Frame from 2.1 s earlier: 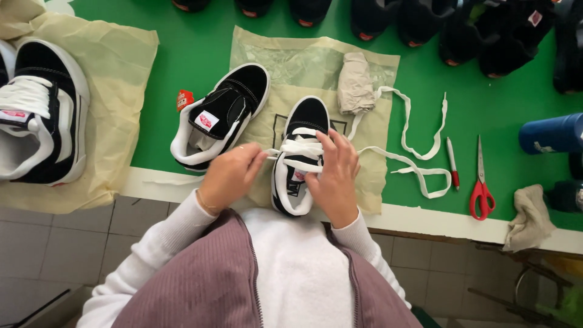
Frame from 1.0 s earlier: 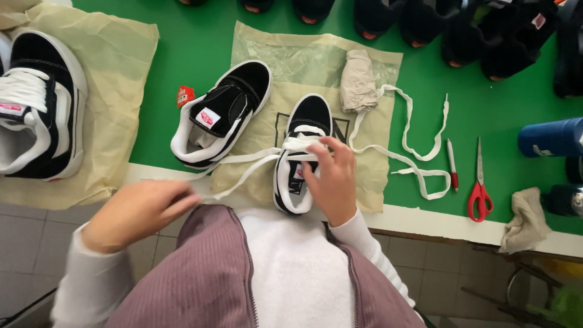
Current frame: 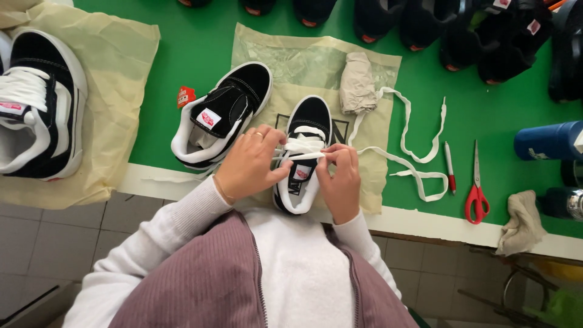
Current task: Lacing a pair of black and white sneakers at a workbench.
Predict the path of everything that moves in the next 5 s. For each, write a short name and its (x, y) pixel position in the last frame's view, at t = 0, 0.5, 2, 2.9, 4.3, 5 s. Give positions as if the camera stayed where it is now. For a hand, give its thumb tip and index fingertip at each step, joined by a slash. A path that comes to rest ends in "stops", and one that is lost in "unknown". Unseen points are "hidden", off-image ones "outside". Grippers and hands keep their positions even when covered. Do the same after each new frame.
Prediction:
black and white sneaker: (302, 153) (300, 148) (300, 167) (307, 165) (320, 157) (305, 155)
white shoelace: (302, 150) (290, 145) (300, 169) (318, 179) (283, 164) (295, 138)
left hand: (288, 164)/(281, 140) (285, 174)/(268, 172) (281, 179)/(264, 170) (280, 170)/(265, 165) (288, 191)/(290, 181) (280, 156)/(274, 153)
right hand: (323, 158)/(328, 157) (290, 160)/(293, 155) (345, 190)/(348, 177) (400, 202)/(402, 202) (308, 195)/(305, 184) (304, 154)/(302, 143)

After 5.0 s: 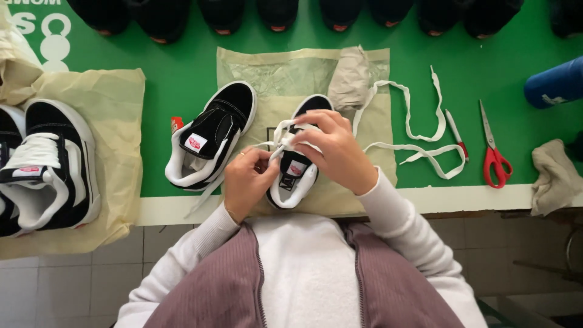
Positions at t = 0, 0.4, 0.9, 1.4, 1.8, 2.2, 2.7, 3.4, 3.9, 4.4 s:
white shoelace: (285, 139) (292, 138) (293, 137) (292, 137) (291, 136) (291, 137) (288, 132) (297, 138) (295, 156) (301, 141)
left hand: (277, 160)/(271, 158) (276, 161)/(271, 153) (271, 145)/(268, 155) (271, 148)/(270, 156) (271, 149)/(270, 154) (269, 153)/(268, 159) (278, 161)/(268, 153) (274, 161)/(270, 150) (273, 158)/(270, 146) (276, 170)/(283, 158)
right hand: (295, 153)/(291, 142) (287, 161)/(287, 154) (288, 168)/(287, 161) (287, 162)/(290, 153) (285, 160)/(289, 156) (285, 166)/(286, 161) (282, 158)/(285, 151) (297, 180)/(297, 178) (318, 257)/(315, 254) (301, 180)/(298, 173)

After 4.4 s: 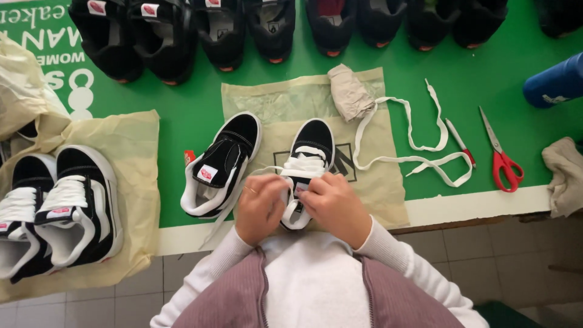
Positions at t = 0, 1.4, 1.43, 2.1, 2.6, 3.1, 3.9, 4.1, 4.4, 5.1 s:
white shoelace: (302, 167) (300, 166) (300, 166) (296, 165) (302, 166) (303, 162) (291, 167) (302, 174) (331, 156) (306, 165)
left hand: (281, 196)/(287, 184) (283, 194)/(291, 182) (283, 194)/(290, 182) (283, 199)/(284, 192) (292, 191)/(297, 179) (301, 180)/(299, 171) (269, 184)/(276, 159) (290, 204)/(296, 161) (307, 195)/(312, 183) (307, 202)/(303, 184)
right hand: (305, 203)/(302, 197) (294, 202)/(292, 179) (293, 203)/(289, 176) (306, 178)/(308, 166) (302, 191)/(312, 168) (309, 202)/(318, 157) (319, 176)/(311, 152) (302, 194)/(290, 176) (418, 110)/(384, 103) (334, 189)/(330, 179)

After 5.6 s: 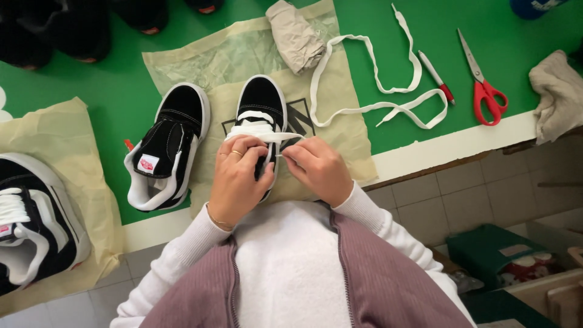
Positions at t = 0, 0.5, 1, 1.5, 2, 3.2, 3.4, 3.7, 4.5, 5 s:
black and white sneaker: (256, 135) (259, 137) (257, 138) (258, 140) (258, 139) (257, 141) (257, 140) (257, 142) (264, 133) (263, 159)
white shoelace: (266, 135) (268, 136) (266, 136) (265, 137) (265, 135) (253, 152) (251, 153) (251, 148) (269, 125) (279, 146)
left hand: (269, 166)/(264, 152) (264, 167)/(267, 154) (269, 165)/(266, 154) (265, 163)/(265, 157) (268, 160)/(266, 155) (220, 269)/(223, 265) (222, 298)/(227, 287) (240, 220)/(244, 208) (270, 147)/(258, 142) (287, 168)/(278, 169)
right hand: (287, 159)/(287, 151) (284, 161)/(284, 155) (284, 162)/(282, 157) (278, 172)/(284, 147) (283, 162)/(286, 153) (275, 171)/(291, 125) (275, 172)/(288, 130) (276, 172)/(284, 141) (298, 165)/(291, 141) (299, 171)/(317, 173)

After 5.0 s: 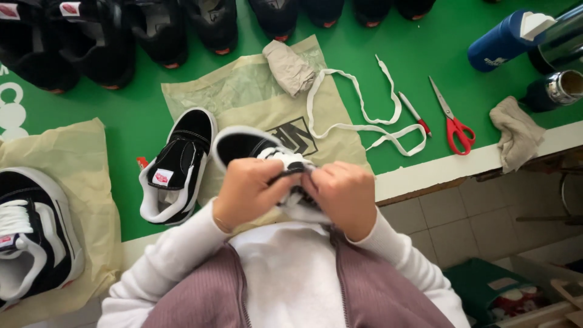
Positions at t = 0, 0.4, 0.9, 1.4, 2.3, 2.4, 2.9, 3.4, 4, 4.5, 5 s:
black and white sneaker: (271, 169) (272, 183) (270, 174) (267, 178) (258, 183) (249, 180) (262, 183) (253, 171) (251, 165) (264, 169) (280, 129)
white shoelace: (284, 159) (261, 170) stops
crumpled paper stuffing: (289, 68) (289, 68) (279, 63) (286, 142) (260, 185) (259, 183) hidden hidden hidden hidden hidden
left hand: (293, 176)/(284, 177) (267, 170)/(258, 180) (267, 167)/(265, 182) (267, 170)/(265, 185) (234, 160)/(239, 164) (219, 154)/(231, 154) (210, 165)/(236, 159) (205, 168)/(232, 151) (214, 158)/(232, 149) (203, 171)/(215, 141) (227, 168)/(228, 147)
right hand: (302, 181)/(318, 184) (303, 169)/(302, 160) (278, 91)/(297, 53) (335, 160)/(300, 133) (294, 202)/(282, 167) (293, 199)/(289, 165) (300, 191)/(292, 181) (280, 191)/(267, 181) (277, 168)/(264, 156) (280, 184)/(266, 169) (281, 138)/(281, 123)

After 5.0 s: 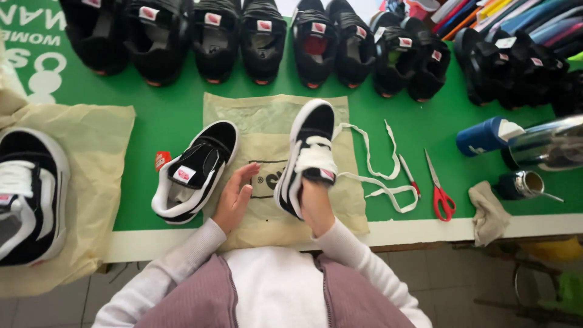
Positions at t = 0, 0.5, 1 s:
black and white sneaker: (308, 159) (297, 146) (301, 143)
left hand: (251, 186)/(253, 165) (255, 183)/(256, 168) (288, 166)/(289, 142)
right hand: (305, 168)/(306, 154) (295, 150)/(289, 146) (315, 158)/(321, 152)

